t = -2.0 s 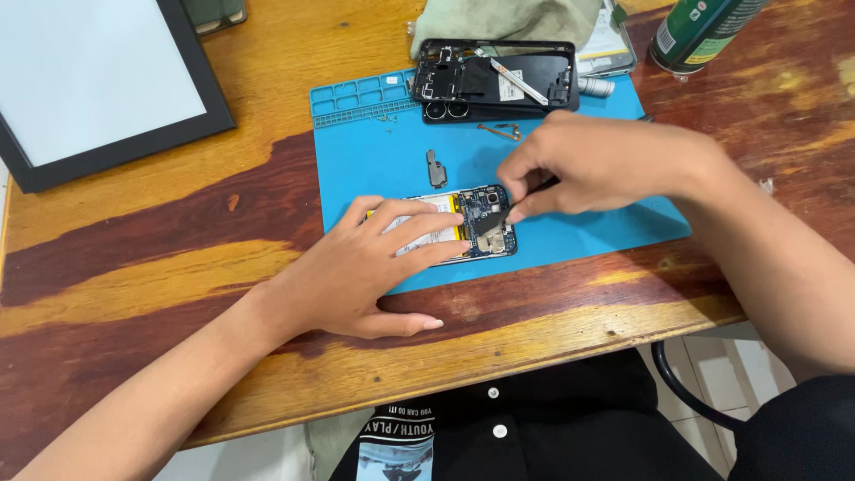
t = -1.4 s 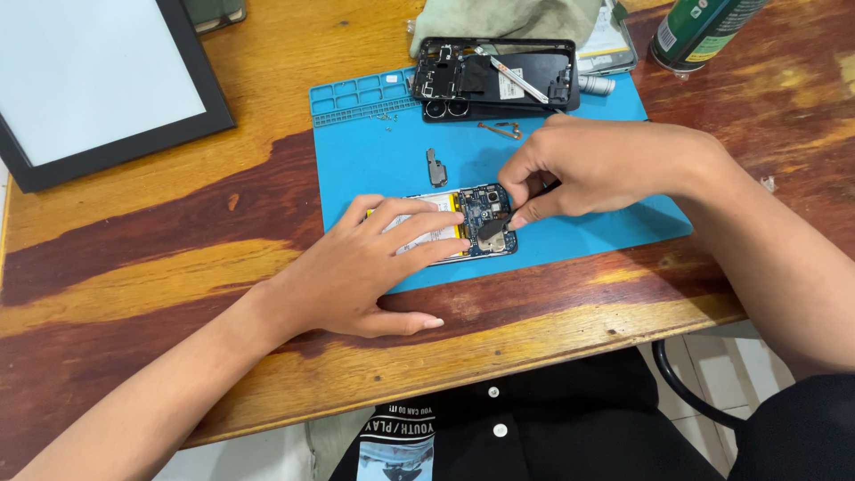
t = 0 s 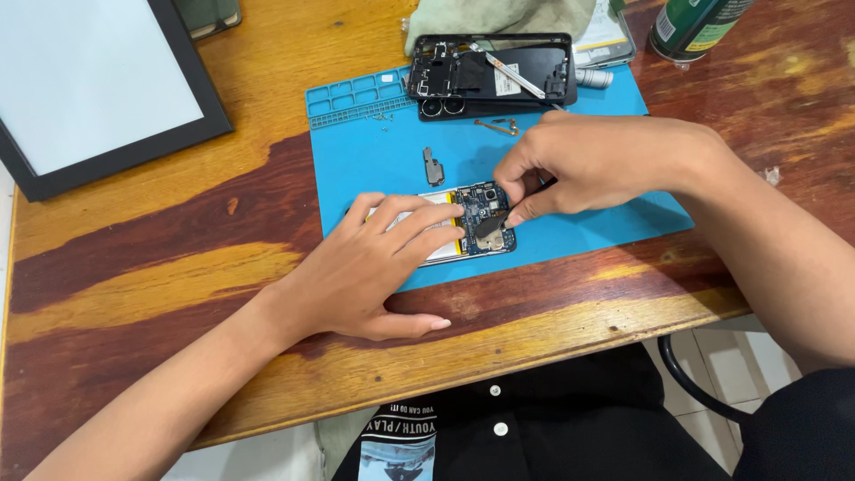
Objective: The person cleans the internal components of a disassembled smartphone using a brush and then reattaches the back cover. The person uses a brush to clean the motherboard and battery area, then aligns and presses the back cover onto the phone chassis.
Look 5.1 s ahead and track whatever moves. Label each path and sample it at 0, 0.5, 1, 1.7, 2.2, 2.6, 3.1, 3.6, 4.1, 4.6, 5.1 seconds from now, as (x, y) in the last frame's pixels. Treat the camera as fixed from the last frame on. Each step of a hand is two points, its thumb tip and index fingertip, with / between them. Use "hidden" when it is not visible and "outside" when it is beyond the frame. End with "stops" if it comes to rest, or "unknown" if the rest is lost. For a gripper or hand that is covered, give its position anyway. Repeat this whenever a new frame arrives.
left hand: (442, 327)/(457, 232) (458, 318)/(457, 224) (459, 323)/(452, 226) (460, 315)/(446, 210) (460, 310)/(451, 213) (465, 310)/(450, 212) (466, 308)/(449, 213) (463, 309)/(451, 214) stops

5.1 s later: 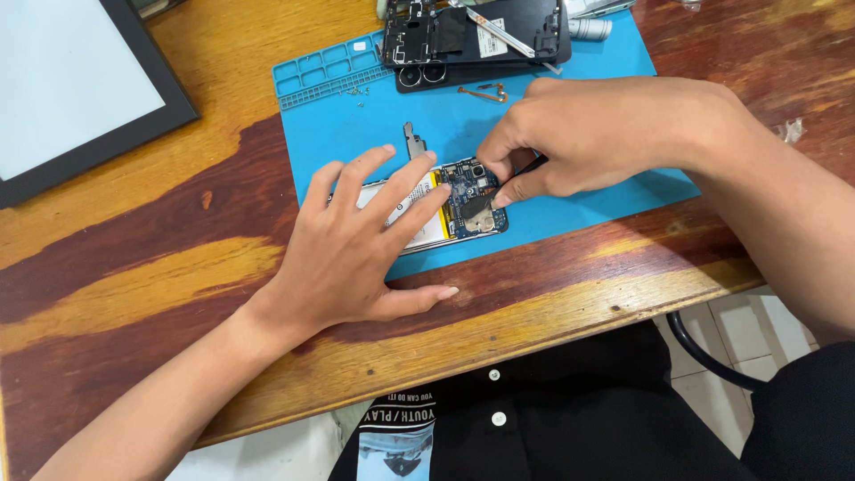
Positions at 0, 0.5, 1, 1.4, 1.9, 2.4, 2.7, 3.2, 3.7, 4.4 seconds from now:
left hand: (453, 290)/(440, 190) (458, 286)/(439, 195) (456, 286)/(432, 190) (457, 285)/(438, 195) (457, 279)/(437, 196) (453, 285)/(438, 199) (453, 284)/(439, 199) (453, 286)/(447, 218) stops

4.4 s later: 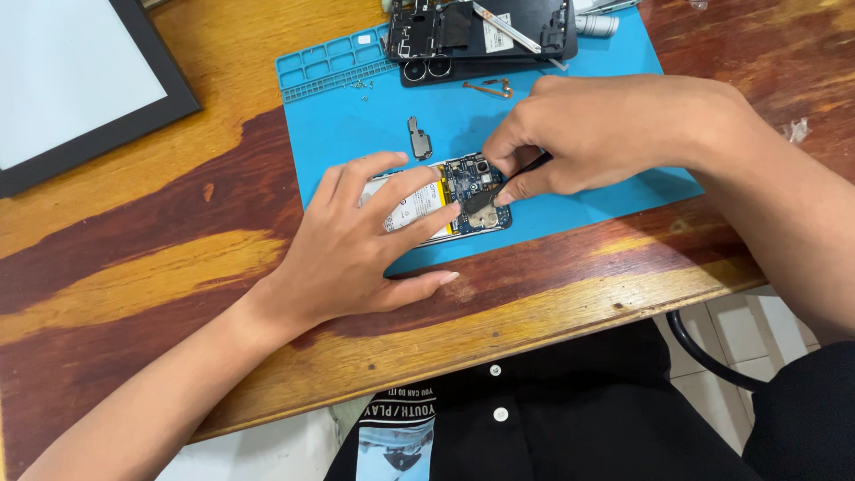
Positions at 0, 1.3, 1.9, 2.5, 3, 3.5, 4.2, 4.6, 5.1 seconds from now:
left hand: (451, 276)/(455, 212) (450, 271)/(451, 211) (458, 277)/(446, 209) (458, 276)/(451, 213) (451, 271)/(454, 215) (452, 281)/(448, 217) (447, 284)/(448, 217) (450, 286)/(454, 229) (449, 284)/(453, 233)

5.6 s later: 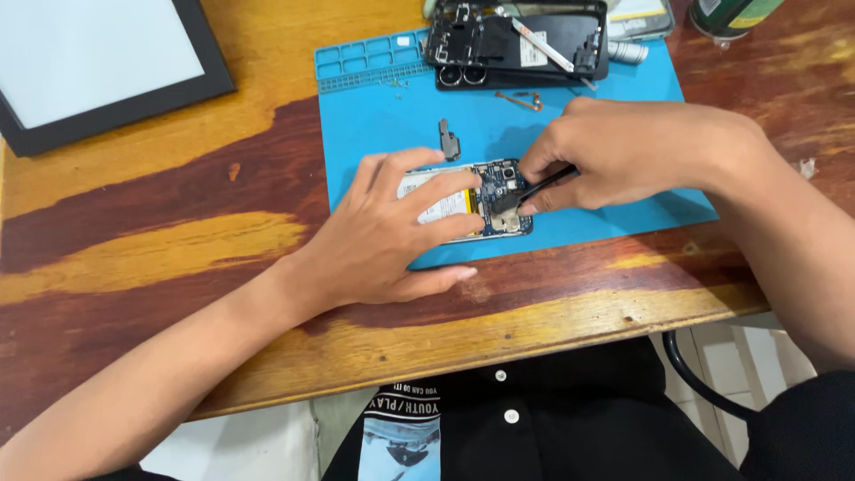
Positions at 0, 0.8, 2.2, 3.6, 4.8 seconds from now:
black cleaning brush: (562, 174) (563, 169) (575, 144) (568, 182) (554, 200)
left hand: (465, 274)/(471, 226) (466, 275)/(475, 228) (468, 275)/(473, 234) (469, 279)/(476, 225) (470, 291)/(470, 246)
right hand: (532, 209)/(538, 194) (535, 208)/(548, 194) (531, 171)/(555, 166) (545, 242)/(522, 216) (531, 238)/(532, 226)

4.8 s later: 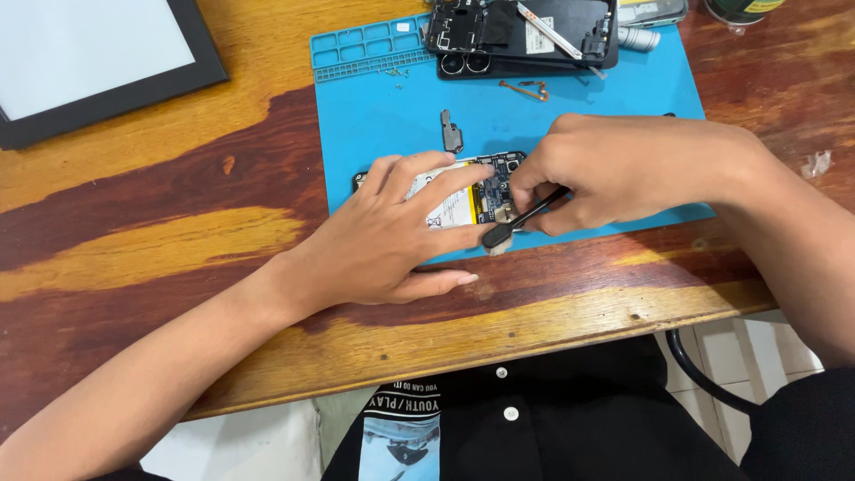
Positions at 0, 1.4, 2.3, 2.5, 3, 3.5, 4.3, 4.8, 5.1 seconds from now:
opened smartphone with exposed battery and motherboard: (444, 199) (444, 199) (444, 199) (444, 199) (447, 199) (400, 208) (479, 207) stops
black cleaning brush: (558, 194) (567, 197) (597, 203) (591, 214) (580, 141) (544, 140) hidden hidden hidden
left hand: (472, 287)/(472, 241) (471, 284)/(488, 232) (468, 280)/(496, 232) (468, 280)/(496, 232) (459, 245)/(482, 170) (429, 233)/(379, 151) (426, 156)/(436, 137) (435, 170)/(457, 158) (435, 172)/(456, 162)
right hand: (534, 232)/(535, 220) (567, 249)/(524, 234) (592, 258)/(546, 233) (600, 256)/(552, 238) (576, 166)/(562, 157) (537, 155)/(541, 136) (460, 174)/(430, 130) (462, 176)/(429, 130) (461, 179)/(427, 137)

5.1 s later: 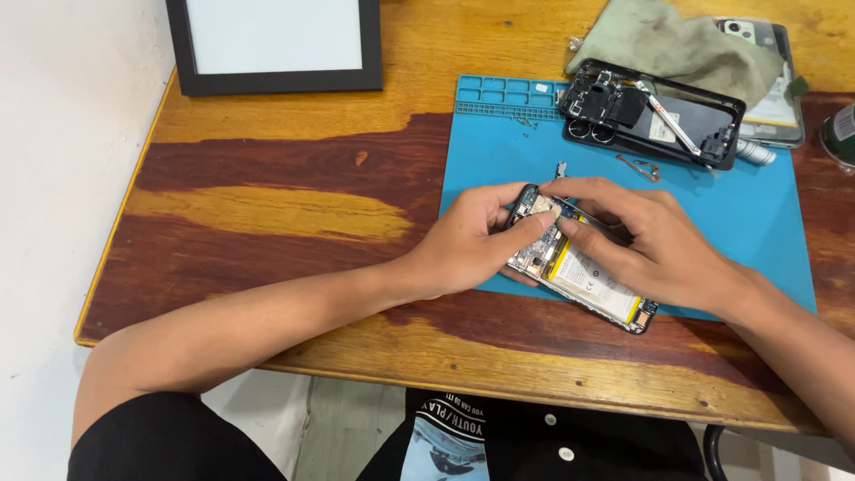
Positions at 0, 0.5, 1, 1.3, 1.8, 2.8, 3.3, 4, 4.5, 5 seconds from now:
right hand: (567, 231)/(546, 188) (575, 231)/(555, 188) (571, 233)/(549, 189) (574, 233)/(548, 190) (583, 245)/(545, 198) (575, 240)/(554, 198) (580, 242)/(558, 200) (586, 238)/(560, 194) (587, 242)/(560, 198) (579, 245)/(554, 207)

